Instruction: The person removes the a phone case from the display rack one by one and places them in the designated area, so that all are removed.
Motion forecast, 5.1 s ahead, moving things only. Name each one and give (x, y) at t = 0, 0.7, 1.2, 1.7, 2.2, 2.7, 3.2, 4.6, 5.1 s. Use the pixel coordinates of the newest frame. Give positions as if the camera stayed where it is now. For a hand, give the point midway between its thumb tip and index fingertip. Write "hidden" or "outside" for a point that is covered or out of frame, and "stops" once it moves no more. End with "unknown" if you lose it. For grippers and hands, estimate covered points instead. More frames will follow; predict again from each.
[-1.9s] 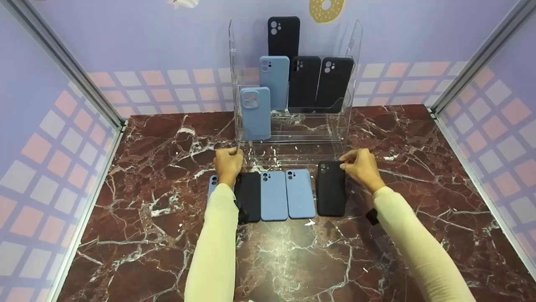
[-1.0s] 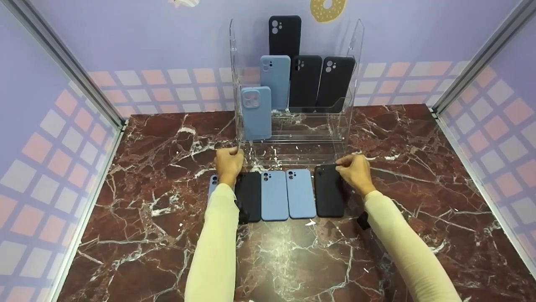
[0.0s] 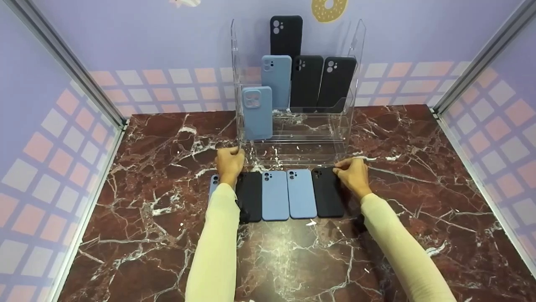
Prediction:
blue phone case with large camera cutout: (258, 112) (258, 112) (258, 112) (258, 112) (258, 112) (258, 116) (259, 119) (329, 135) (355, 154)
right hand: (332, 164) (324, 160) (305, 144) (279, 111) (264, 96) (265, 95) (269, 99) (350, 112) (370, 127)

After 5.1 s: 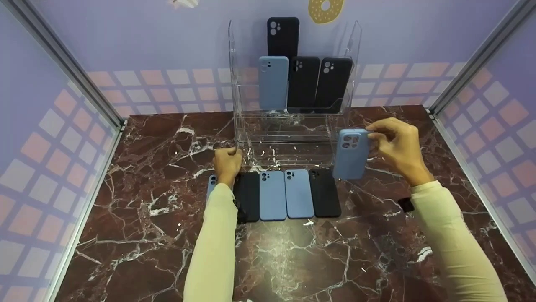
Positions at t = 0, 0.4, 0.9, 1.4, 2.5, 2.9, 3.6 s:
blue phone case with large camera cutout: (352, 154) (363, 169) (363, 182) (358, 189) (351, 191) stops
right hand: (366, 128) (373, 142) (371, 154) (362, 158) (352, 162) (354, 146) (356, 79)

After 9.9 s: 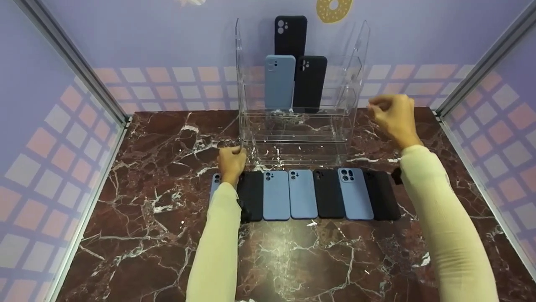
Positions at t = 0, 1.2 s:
right hand: (365, 102) (320, 64)

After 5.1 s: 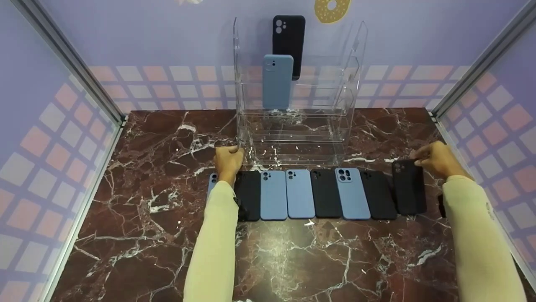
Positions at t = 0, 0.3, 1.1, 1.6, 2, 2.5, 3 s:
black phone case: (410, 187) (408, 191) (406, 194) (406, 196) (404, 198) (404, 198) hidden
right hand: (411, 157) (408, 161) (406, 165) (402, 165) (385, 147) (345, 113) (304, 80)

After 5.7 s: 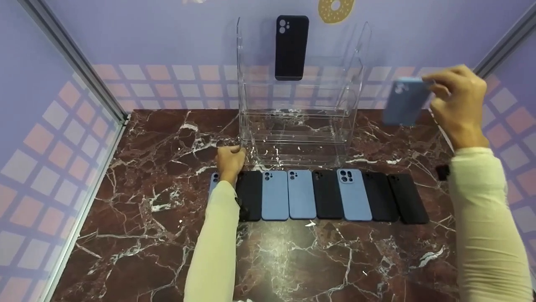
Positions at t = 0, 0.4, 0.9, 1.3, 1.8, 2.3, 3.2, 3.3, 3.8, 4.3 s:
light blue phone case: hidden (432, 156) (441, 185) (440, 191) (439, 195) (436, 197) (431, 198) stops

